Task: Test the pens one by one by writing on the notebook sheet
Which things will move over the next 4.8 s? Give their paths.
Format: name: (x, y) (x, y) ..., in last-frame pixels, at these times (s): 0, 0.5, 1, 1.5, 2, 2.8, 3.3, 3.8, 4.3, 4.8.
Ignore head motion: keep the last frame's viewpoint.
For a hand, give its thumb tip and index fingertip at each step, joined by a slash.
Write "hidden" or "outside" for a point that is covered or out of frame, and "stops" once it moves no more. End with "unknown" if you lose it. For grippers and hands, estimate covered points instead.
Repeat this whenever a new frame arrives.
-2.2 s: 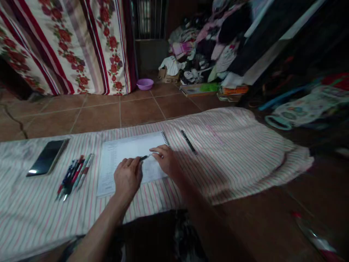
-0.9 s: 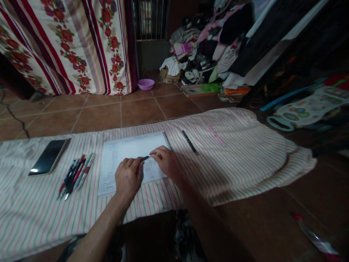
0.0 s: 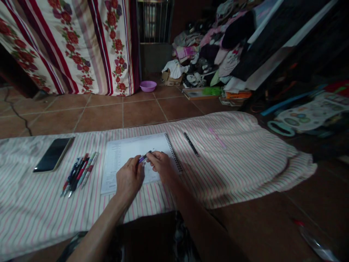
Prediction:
left hand: (140, 163)/(140, 156) (139, 164)/(140, 160) (137, 164)/(139, 162) stops

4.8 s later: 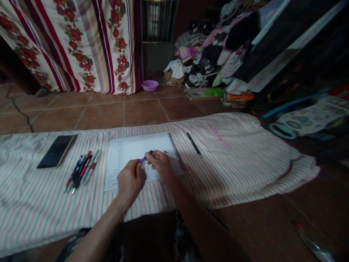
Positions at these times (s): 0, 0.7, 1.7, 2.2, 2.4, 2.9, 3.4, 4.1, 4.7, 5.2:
purple pen barrel: (142, 160) (142, 160) (142, 160) (142, 160) (142, 160) (140, 161) (140, 161) (138, 163) (134, 164) (131, 166)
left hand: (139, 163)/(142, 162) (139, 163)/(141, 162) (139, 164)/(141, 163) (138, 164)/(140, 163) (138, 164)/(141, 163) (138, 164)/(140, 162) (139, 164)/(140, 162) (138, 165)/(139, 163) (134, 166)/(136, 164) (132, 167)/(133, 165)
right hand: (145, 154)/(148, 158) (146, 155)/(146, 154) (147, 154)/(147, 153) (147, 154)/(147, 155) (146, 153)/(147, 154) (150, 152)/(150, 153) (151, 152)/(150, 151) stops

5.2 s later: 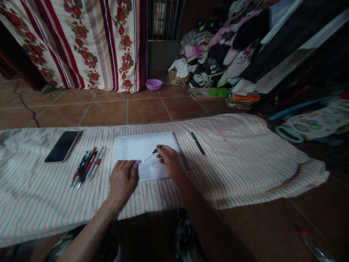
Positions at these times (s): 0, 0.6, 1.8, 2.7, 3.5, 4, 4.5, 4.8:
purple pen barrel: (136, 163) (134, 163) (130, 165) (127, 168) stops
black pen end section: (156, 150) (156, 150) (155, 151) (153, 151) (153, 150) (157, 148) (161, 146) (165, 145)
left hand: (136, 165)/(137, 162) (134, 164)/(135, 161) (129, 168)/(129, 162) (145, 161)/(146, 157) (145, 160)/(147, 159) (144, 161)/(145, 160) (142, 162)/(143, 161) (141, 162)/(142, 161)
right hand: (157, 150)/(156, 148) (158, 149)/(156, 148) (157, 149)/(156, 148) (154, 151)/(153, 149) (155, 150)/(153, 147) (158, 148)/(157, 145) (163, 145)/(162, 143) (166, 144)/(167, 141)

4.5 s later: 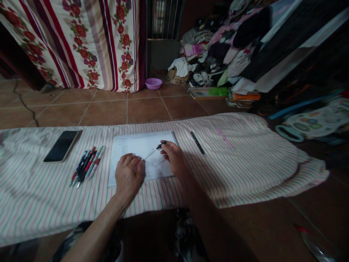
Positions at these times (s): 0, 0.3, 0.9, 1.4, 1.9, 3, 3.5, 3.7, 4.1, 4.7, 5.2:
black pen end section: (160, 146) (164, 144) (170, 145) (166, 145) (163, 147) stops
thin white ink refill: (148, 156) (148, 155) (152, 159) (157, 156) (157, 156) (163, 157) (162, 160) (161, 157) (160, 157) (160, 155) (155, 161)
left hand: (141, 161)/(142, 161) (140, 162)/(142, 161) (144, 164)/(147, 163) (150, 163)/(152, 162) (151, 163)/(153, 162) (154, 166)/(154, 163) (155, 170)/(154, 170) (154, 165)/(154, 166) (156, 165)/(155, 164) (145, 165)/(145, 161) (130, 167)/(132, 163)
right hand: (162, 145)/(161, 143) (166, 143)/(166, 140) (170, 143)/(173, 140) (166, 146)/(167, 142) (166, 146)/(166, 142) (170, 144)/(168, 142) (171, 145)/(168, 144) (170, 145)/(168, 144) (167, 148)/(164, 149) (170, 147)/(167, 148) (166, 147)/(163, 148)

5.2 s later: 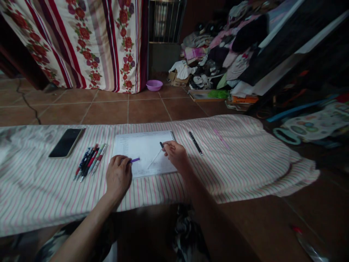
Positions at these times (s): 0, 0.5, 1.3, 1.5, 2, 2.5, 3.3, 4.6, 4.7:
purple pen barrel: (134, 160) (125, 155) (122, 161) (119, 162) (115, 161) (114, 150) (118, 149) (142, 154) (141, 154)
thin white ink refill: (155, 158) (156, 157) (151, 163) (152, 163) (151, 162) (138, 160) (141, 155) (162, 152) hidden
left hand: (131, 163)/(133, 160) (127, 158)/(127, 154) (128, 165)/(129, 158) (127, 165)/(127, 159) (127, 165)/(126, 160) (124, 152)/(120, 151) (127, 152)/(123, 151) (139, 160)/(139, 155) (139, 160)/(139, 155)
right hand: (165, 145)/(163, 146) (163, 145)/(160, 145) (156, 146)/(154, 147) (155, 146)/(153, 147) (152, 147)/(150, 147) (134, 163)/(132, 157) (139, 157)/(136, 157) (160, 153)/(157, 153) (161, 152)/(158, 153)

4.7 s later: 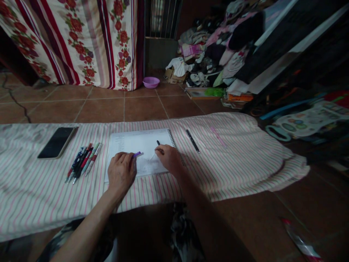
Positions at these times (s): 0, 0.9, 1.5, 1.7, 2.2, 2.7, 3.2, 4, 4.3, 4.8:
thin white ink refill: hidden hidden (154, 160) (154, 160) (154, 158) (155, 160) (155, 161) (152, 155) (154, 150) (151, 146)
right hand: (158, 151)/(155, 152) (153, 152)/(157, 154) (156, 152)/(158, 154) (156, 152)/(158, 154) (152, 153)/(157, 155) (154, 153)/(156, 155) (155, 152)/(155, 156) (154, 141)/(154, 146) (156, 138)/(157, 141) (158, 136)/(159, 137)

